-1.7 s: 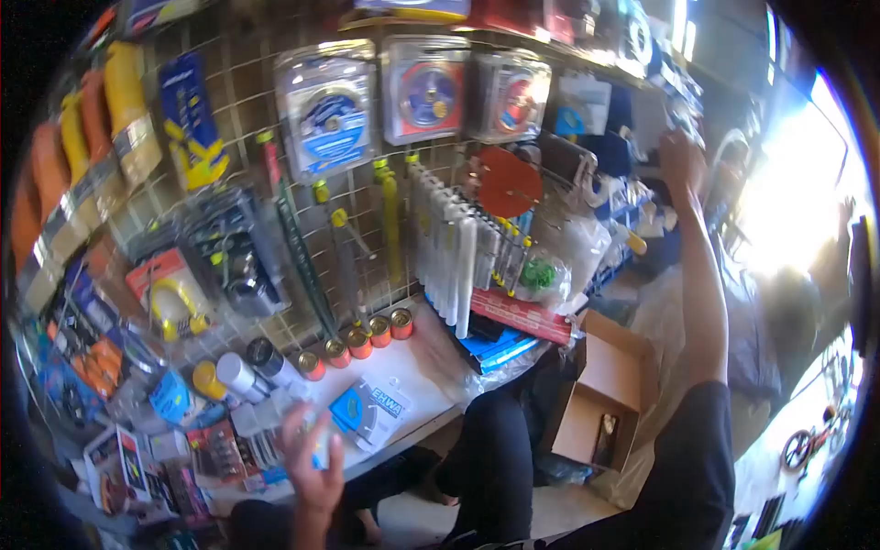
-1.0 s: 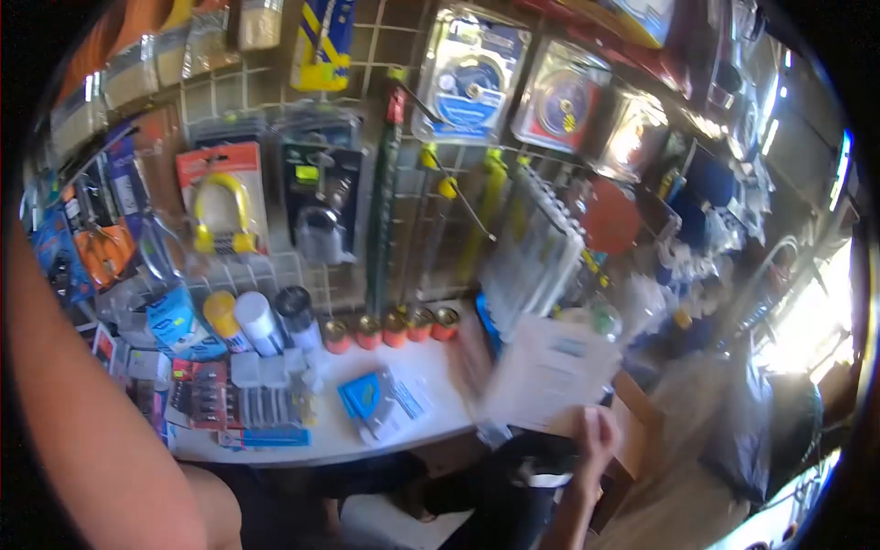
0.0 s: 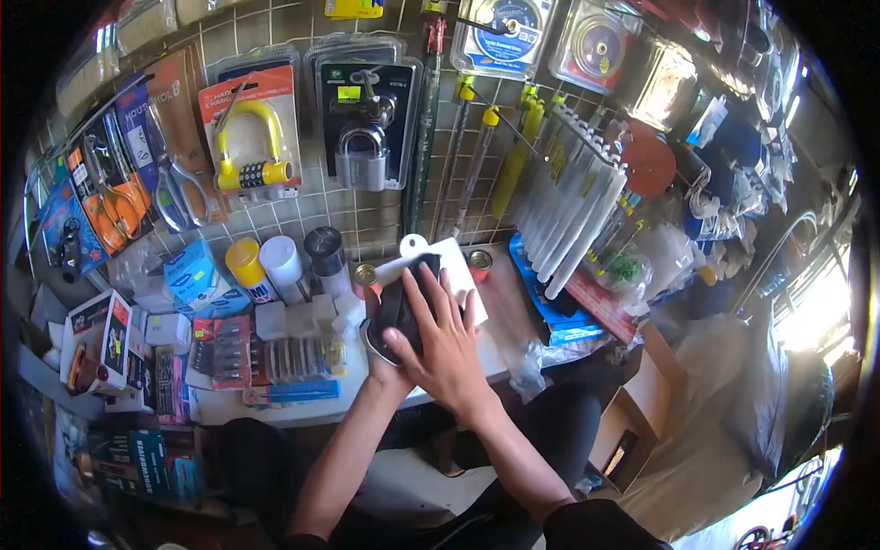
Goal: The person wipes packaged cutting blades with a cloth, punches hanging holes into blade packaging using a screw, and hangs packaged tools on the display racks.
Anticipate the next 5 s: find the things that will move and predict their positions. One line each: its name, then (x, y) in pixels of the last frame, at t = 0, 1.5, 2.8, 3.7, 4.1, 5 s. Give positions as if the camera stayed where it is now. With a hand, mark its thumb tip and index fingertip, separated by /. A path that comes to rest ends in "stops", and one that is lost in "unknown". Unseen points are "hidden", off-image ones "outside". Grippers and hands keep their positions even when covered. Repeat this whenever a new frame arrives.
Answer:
black wiping cloth: (399, 313) (439, 393) (370, 364) (652, 349) (561, 400) (531, 410)
white and blue EHWA blade package: (429, 291) (439, 306) (404, 319) (416, 351) (434, 357) (432, 349)
left hand: (369, 293)/(426, 272) (424, 332)/(391, 266) (341, 297)/(402, 285) (427, 323)/(412, 316) (422, 399)/(438, 327) (436, 383)/(439, 318)
right hand: (387, 334)/(409, 276) (425, 345)/(451, 298) (401, 367)/(391, 328) (554, 316)/(547, 307) (469, 383)/(475, 347) (446, 383)/(453, 353)

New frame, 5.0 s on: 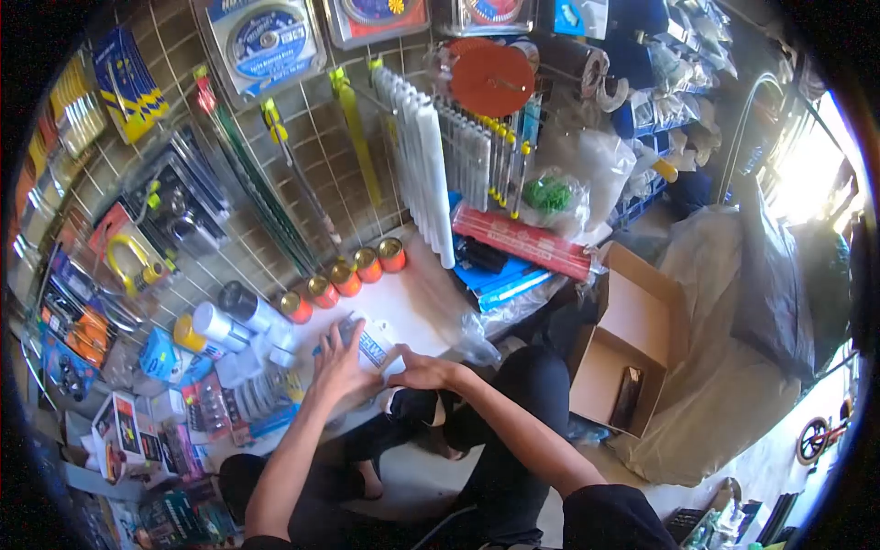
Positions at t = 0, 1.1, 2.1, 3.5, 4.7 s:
black wiping cloth: (413, 406) hidden (287, 354) (300, 409) (282, 332)
white and blue EHWA blade package: (580, 16) outside (270, 368) (308, 350) (282, 371)
left hand: (377, 382)/(358, 321) (380, 373)/(349, 315) (234, 359)/(264, 316) (308, 351)/(271, 326) (252, 355)/(270, 323)
right hand: (385, 381)/(391, 348) (600, 19)/(605, 23) (275, 330)/(276, 296) (313, 395)/(325, 354) (293, 348)/(293, 314)

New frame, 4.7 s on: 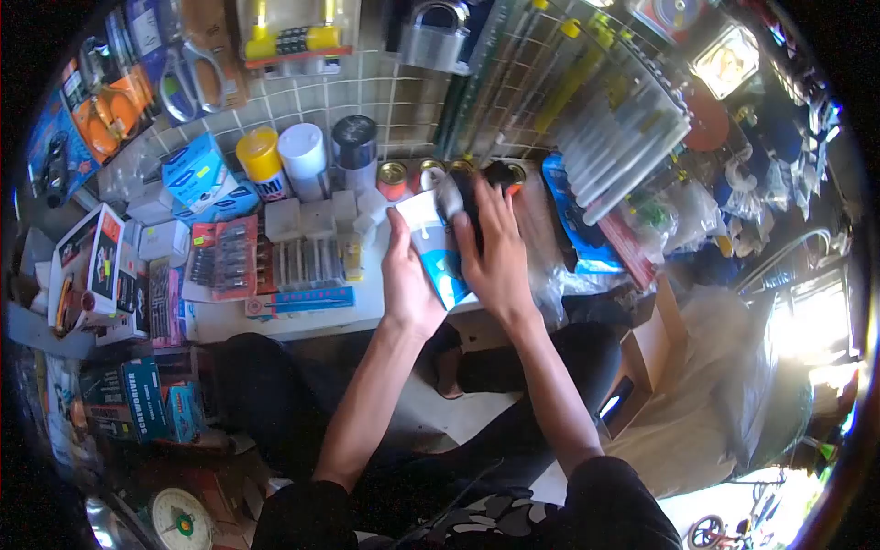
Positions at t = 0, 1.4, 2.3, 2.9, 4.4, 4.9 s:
black wiping cloth: (466, 203) (532, 255) (516, 251) stops
white and blue EHWA blade package: (435, 247) (446, 247) (514, 237) (768, 190) (765, 115) (765, 115)
left hand: (390, 212)/(432, 186) (455, 228)/(452, 206) (531, 287)/(498, 224) (762, 181)/(752, 183) (452, 274)/(431, 226) (446, 269)/(421, 222)
right hand: (452, 227)/(467, 190) (522, 215)/(523, 200) (528, 279)/(506, 269) (780, 223)/(774, 214) (602, 251)/(591, 245) (480, 272)/(476, 265)

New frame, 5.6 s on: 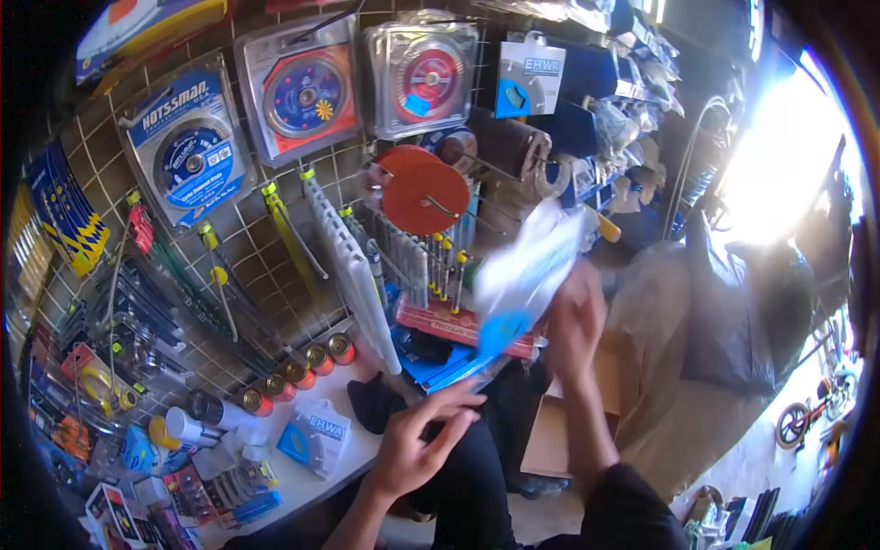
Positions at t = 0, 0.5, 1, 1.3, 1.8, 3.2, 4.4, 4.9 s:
white and blue EHWA blade package: (525, 279) (586, 86) (582, 92) (529, 77) (506, 65) (506, 65) hidden hidden
white and blue EHWA blade package: (315, 439) (315, 439) (315, 439) (315, 439) (301, 440) (550, 87) (529, 79) (519, 71)
white and blue EHWA blade package: hidden hidden hidden hidden hidden (349, 471) (349, 471) (316, 437)
left hand: (462, 418)/(466, 391) (584, 405)/(596, 377) (319, 422)/(324, 410) (335, 452)/(302, 411) (334, 447)/(288, 415) (527, 89)/(509, 90) (510, 210)/(493, 176) (338, 468)/(300, 428)
right hand: (560, 293)/(558, 274) (616, 110)/(614, 100) (616, 112)/(613, 101) (564, 88)/(559, 84) (473, 319)/(464, 305) (560, 114)/(548, 117) (547, 94)/(540, 103) (475, 336)/(470, 333)

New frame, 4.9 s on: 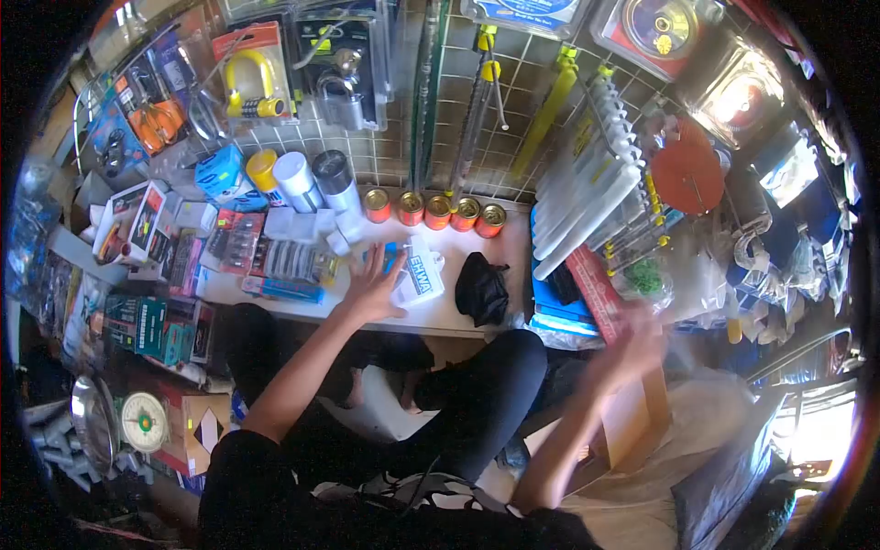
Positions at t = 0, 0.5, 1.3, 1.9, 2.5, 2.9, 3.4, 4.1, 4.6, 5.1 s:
white and blue EHWA blade package: (410, 274) (500, 317) (824, 227) (786, 208) (831, 237) (829, 224) (812, 212) (813, 214) (771, 282) (745, 313)
left hand: (401, 314)/(402, 255) (485, 348)/(468, 277) (787, 207)/(791, 166) (750, 269)/(756, 211) (331, 291)/(338, 282) (304, 282)/(315, 277) (313, 288)/(321, 285) (395, 286)/(394, 271) (769, 231)/(763, 196) (736, 226)/(728, 224)
right hand: (643, 309)/(637, 303) (462, 369)/(466, 341) (806, 243)/(797, 238) (788, 229)/(777, 222) (824, 263)/(816, 249) (817, 248)/(812, 241) (809, 239)/(800, 233) (814, 246)/(801, 242) (787, 311)/(773, 307) (743, 307)/(729, 298)

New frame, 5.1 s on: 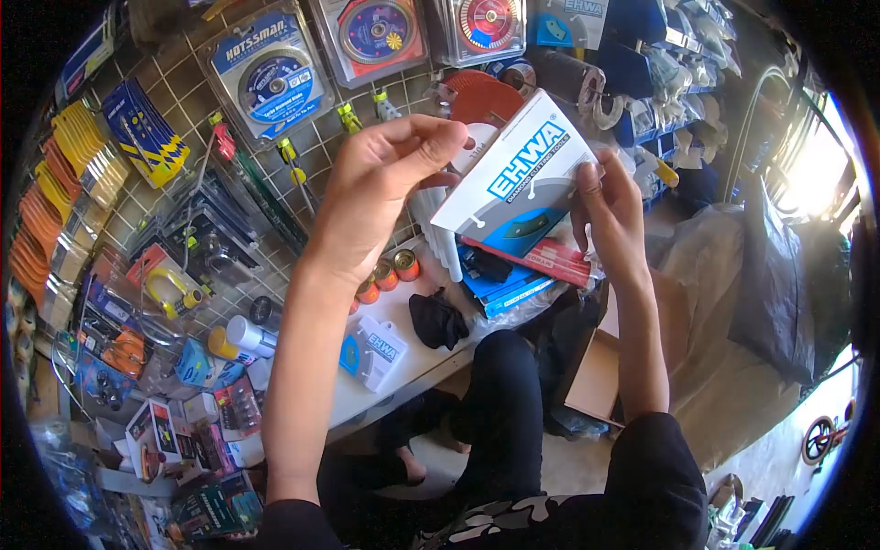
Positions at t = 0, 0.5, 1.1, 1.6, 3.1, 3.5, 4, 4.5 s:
white and blue EHWA blade package: (520, 181) (397, 434) (332, 474) (327, 485) (308, 478) (302, 481) (332, 483) (389, 485)
white and blue EHWA blade package: (371, 353) (371, 353) (371, 353) (393, 330) hidden hidden hidden hidden
left hand: (458, 137)/(467, 138) (371, 433)/(368, 424) (303, 469)/(303, 466) (297, 481)/(296, 476) (281, 483)/(282, 480) (275, 483)/(281, 480) (308, 465)/(316, 465) (383, 463)/(389, 465)
right hand: (582, 164)/(572, 169) (433, 412)/(434, 415) (386, 357)/(409, 341) (411, 330)/(421, 327) (453, 492)/(449, 484) (457, 484)/(445, 476) (380, 453)/(386, 456) (388, 464)/(383, 459)

